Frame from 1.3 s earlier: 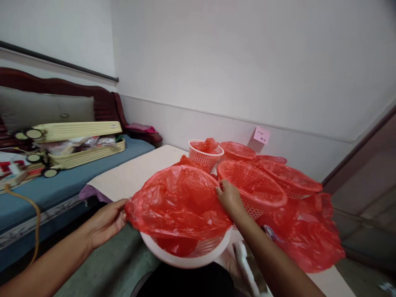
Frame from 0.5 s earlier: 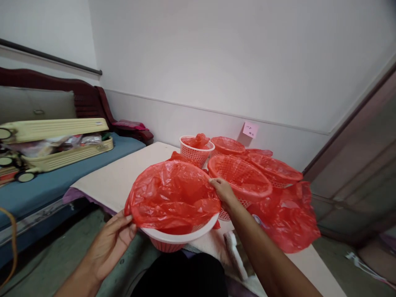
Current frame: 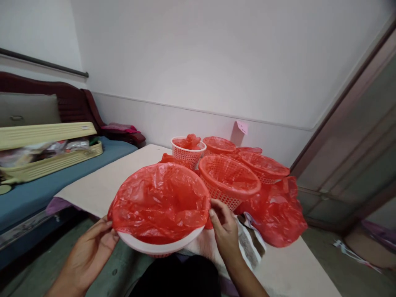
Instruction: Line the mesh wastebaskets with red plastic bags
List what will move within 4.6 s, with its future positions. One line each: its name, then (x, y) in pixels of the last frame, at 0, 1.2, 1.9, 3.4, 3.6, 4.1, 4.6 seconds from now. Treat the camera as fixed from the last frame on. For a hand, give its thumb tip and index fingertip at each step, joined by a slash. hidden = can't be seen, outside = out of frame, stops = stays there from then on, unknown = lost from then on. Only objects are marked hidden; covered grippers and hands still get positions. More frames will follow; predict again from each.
red plastic liner bag: (161, 200) (165, 202) (166, 203) (165, 205) (164, 207) (156, 213) (159, 214)
left hand: (117, 224)/(115, 212) (129, 238)/(124, 229) (132, 244)/(126, 233) (139, 239)/(137, 230) (145, 239)/(140, 234) (133, 248)/(134, 232) (135, 249)/(137, 244)
right hand: (211, 209)/(210, 201) (214, 215)/(207, 214) (215, 213)/(212, 219) (211, 224)/(204, 217) (192, 228)/(186, 232) (185, 220)/(184, 227) (181, 240)/(175, 252)

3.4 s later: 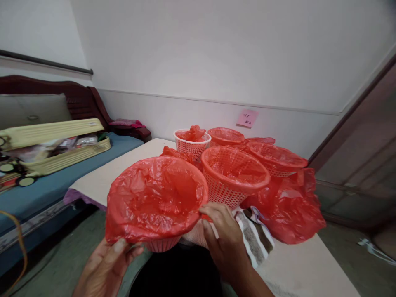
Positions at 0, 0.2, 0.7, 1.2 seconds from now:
red plastic liner bag: (157, 198) (157, 201) (151, 206) (153, 207)
left hand: (128, 232)/(130, 223) (136, 232)/(134, 226) (124, 240)/(130, 224) (126, 242)/(130, 236)
right hand: (207, 219)/(199, 211) (185, 223)/(179, 227) (180, 214)/(178, 221) (176, 234)/(168, 245)

